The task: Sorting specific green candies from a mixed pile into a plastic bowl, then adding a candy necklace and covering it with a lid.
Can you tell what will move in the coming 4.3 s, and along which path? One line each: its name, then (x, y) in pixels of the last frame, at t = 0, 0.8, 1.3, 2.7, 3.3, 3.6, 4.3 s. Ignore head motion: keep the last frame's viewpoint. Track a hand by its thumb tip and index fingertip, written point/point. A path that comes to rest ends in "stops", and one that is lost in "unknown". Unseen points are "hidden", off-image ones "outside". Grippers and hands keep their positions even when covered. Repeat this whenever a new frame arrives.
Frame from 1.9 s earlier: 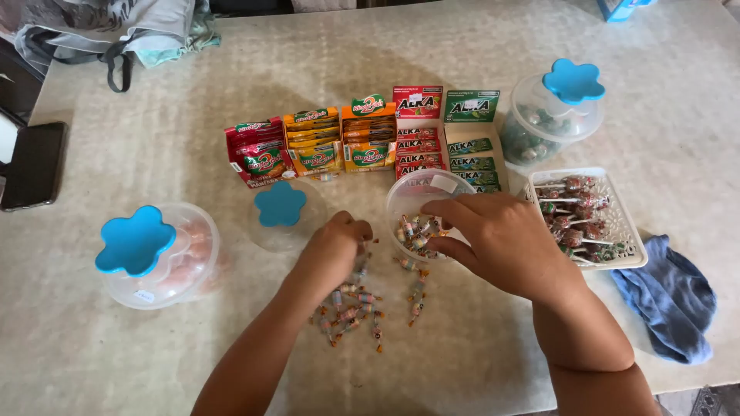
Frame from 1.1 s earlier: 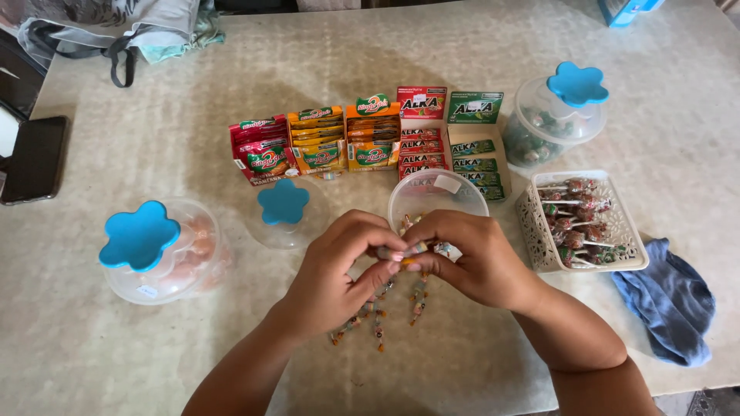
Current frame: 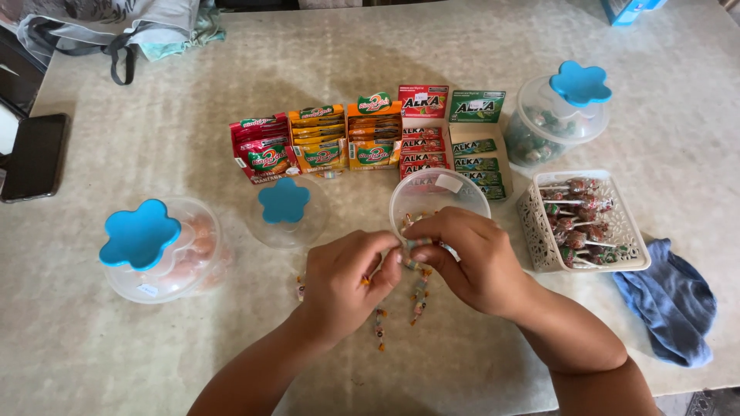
small wrapped pastel candy roll: (414, 245) (408, 264) (401, 251) hidden hidden hidden hidden
small wrapped pastel candy roll: hidden hidden hidden (406, 224) (411, 237) (411, 241) (401, 251)
left hand: (397, 247)/(401, 243) (419, 267)/(412, 256) (381, 229)/(379, 266) (378, 239)/(402, 216) (397, 246)/(392, 222) (397, 242)/(393, 235) (398, 252)/(391, 253)
right hand: (412, 245)/(406, 236) (428, 260)/(418, 271) (415, 243)/(407, 245) (426, 239)/(422, 193) (413, 247)/(410, 220) (412, 248)/(409, 230) (408, 264)/(402, 265)

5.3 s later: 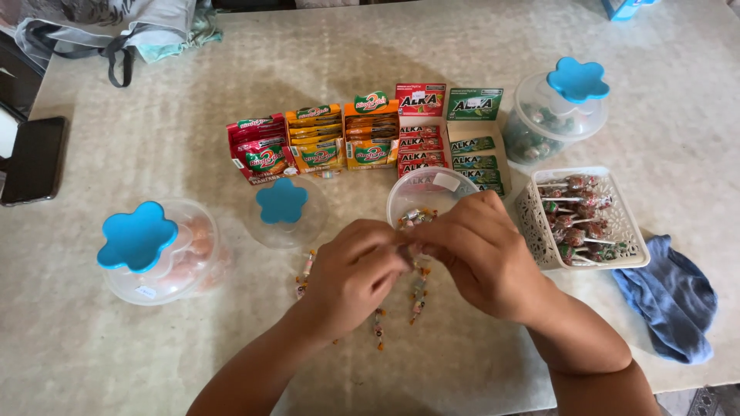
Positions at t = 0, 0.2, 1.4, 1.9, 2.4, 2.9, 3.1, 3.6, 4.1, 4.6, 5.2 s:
small wrapped pastel candy roll: hidden hidden (408, 244) (405, 248) (403, 276) hidden hidden hidden hidden hidden hidden
small wrapped pastel candy roll: hidden hidden hidden hidden hidden hidden hidden hidden (425, 269) (398, 264) (412, 247)
left hand: (409, 251)/(406, 266) (396, 269)/(383, 260) (396, 253)/(400, 241) (393, 251)/(396, 260) (397, 250)/(425, 286) (404, 261)/(402, 286) (410, 280)/(407, 271) (433, 325)/(424, 293) (418, 306)/(433, 298) (382, 270)/(385, 264) (396, 260)/(391, 267)
right hand: (419, 239)/(408, 238) (430, 216)/(429, 217) (415, 250)/(414, 244) (419, 259)/(416, 259) (412, 319)/(404, 312) (424, 293)/(406, 279) (444, 275)/(405, 271) (435, 213)/(433, 210) (423, 254)/(415, 220) (393, 290)/(378, 226) (418, 263)/(417, 246)

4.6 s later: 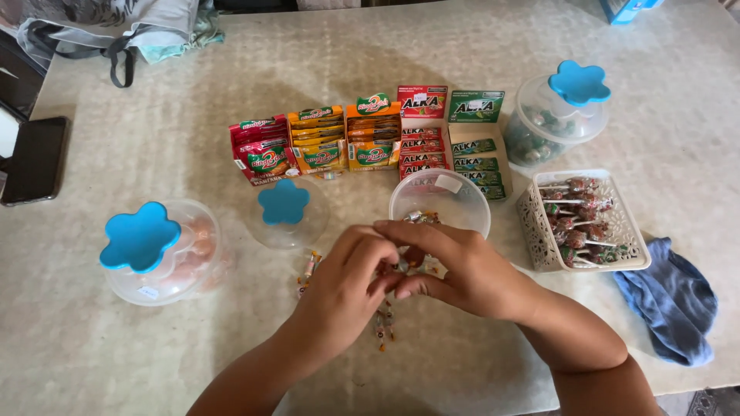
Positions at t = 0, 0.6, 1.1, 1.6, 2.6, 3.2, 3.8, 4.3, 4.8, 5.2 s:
small wrapped pastel candy roll: (401, 265) (417, 247) (413, 252) (418, 254) (406, 249) hidden hidden hidden hidden hidden
small wrapped pastel candy roll: (388, 322) (388, 322) (388, 322) (388, 322) (388, 322) (388, 322) (388, 322) (388, 322) (388, 322) (356, 203)
left hand: (385, 271)/(389, 264) (401, 260)/(396, 266) (386, 254)/(388, 255) (396, 259)/(388, 276) (396, 252)/(400, 243) (391, 259)/(383, 259) (387, 317)/(402, 315) (377, 265)/(381, 269) (358, 251)/(351, 211) (342, 233)/(352, 220)
right hand: (397, 290)/(383, 226) (423, 263)/(421, 246) (420, 261)/(416, 248) (426, 277)/(416, 227) (414, 253)/(408, 252) (447, 210)/(448, 212) (433, 230)/(429, 202) (418, 291)/(412, 243) (442, 236)/(446, 214) (430, 246)/(428, 223)

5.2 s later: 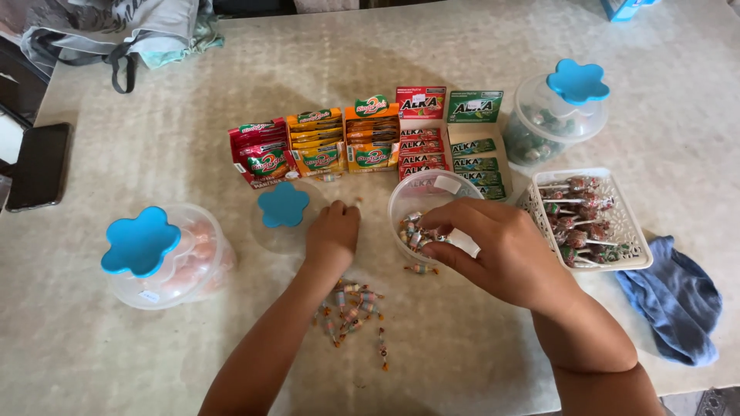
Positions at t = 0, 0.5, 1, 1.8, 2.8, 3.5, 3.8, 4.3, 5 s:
small wrapped pastel candy roll: (351, 206) (384, 252) (394, 269) (405, 271) hidden hidden hidden hidden hidden
left hand: (341, 235)/(351, 222) (384, 264)/(390, 254) (394, 259)/(391, 246) (399, 280)/(400, 264) (379, 333)/(397, 307) (378, 290)/(384, 292) (375, 277)/(383, 275) (391, 302)/(393, 261) (408, 268)/(401, 248)
right hand: (425, 249)/(423, 226) (402, 260)/(396, 215) (412, 256)/(402, 267) (419, 268)/(405, 258) (447, 209)/(438, 207) (431, 237)/(431, 217) (431, 239)/(429, 218) (428, 244)/(428, 220) (422, 249)/(421, 216)

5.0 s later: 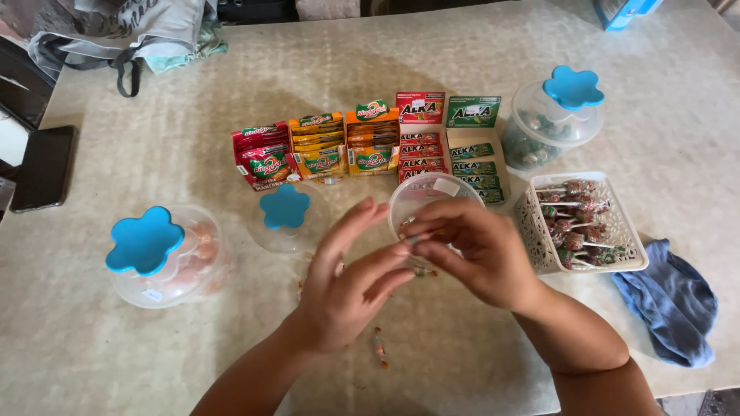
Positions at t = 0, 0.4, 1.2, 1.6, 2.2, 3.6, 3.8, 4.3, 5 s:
small wrapped pastel candy roll: (414, 243) (412, 249) (405, 259) (406, 265) (402, 246) hidden hidden hidden hidden
small wrapped pastel candy roll: (421, 272) (421, 272) (421, 272) (421, 272) (421, 272) hidden (407, 274) (407, 284) (409, 265)
left hand: (408, 268)/(401, 248) (403, 262)/(401, 259) (394, 268)/(395, 260) (397, 258)/(407, 263) (404, 245)/(395, 266) (385, 310)/(423, 288) (397, 285)/(398, 284) (395, 283)/(388, 273) (401, 268)/(395, 245)
right hand: (422, 251)/(421, 218) (424, 255)/(418, 241) (428, 265)/(413, 267) (423, 289)/(408, 274) (410, 241)/(412, 227) (426, 271)/(402, 252) (410, 278)/(404, 273) (433, 306)/(417, 295) (434, 278)/(417, 266)

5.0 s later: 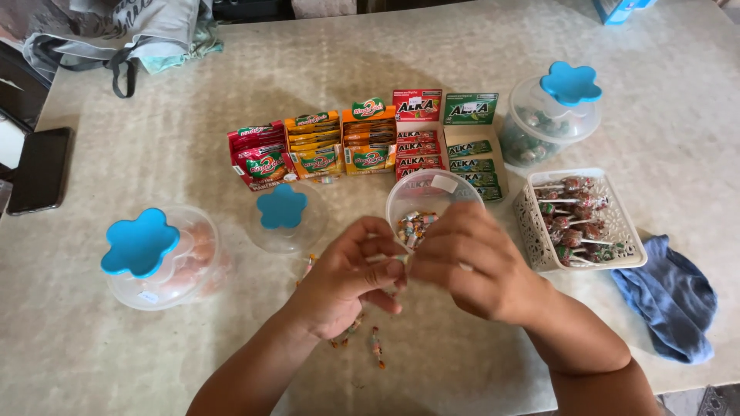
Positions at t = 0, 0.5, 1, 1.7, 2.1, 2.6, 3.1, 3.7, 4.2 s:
small wrapped pastel candy roll: (406, 263) (409, 231) hidden hidden hidden hidden hidden hidden hidden
small wrapped pastel candy roll: (326, 179) (326, 179) hidden hidden hidden hidden (416, 237) (422, 270) (417, 281)
left hand: (397, 266)/(392, 243) (393, 239)/(402, 246) (340, 206)/(341, 185) (338, 187)/(335, 179) (336, 186)/(338, 174) (353, 192)/(347, 183) (408, 249)/(403, 239) (418, 257)/(406, 267) (411, 291)/(417, 286)
right hand: (430, 276)/(414, 264) (426, 239)/(426, 227) (438, 222)/(432, 212) (431, 223)/(431, 208) (431, 228)/(431, 212) (430, 227)/(429, 206) (423, 235)/(421, 224) (436, 253)/(439, 278) (428, 252)/(432, 279)

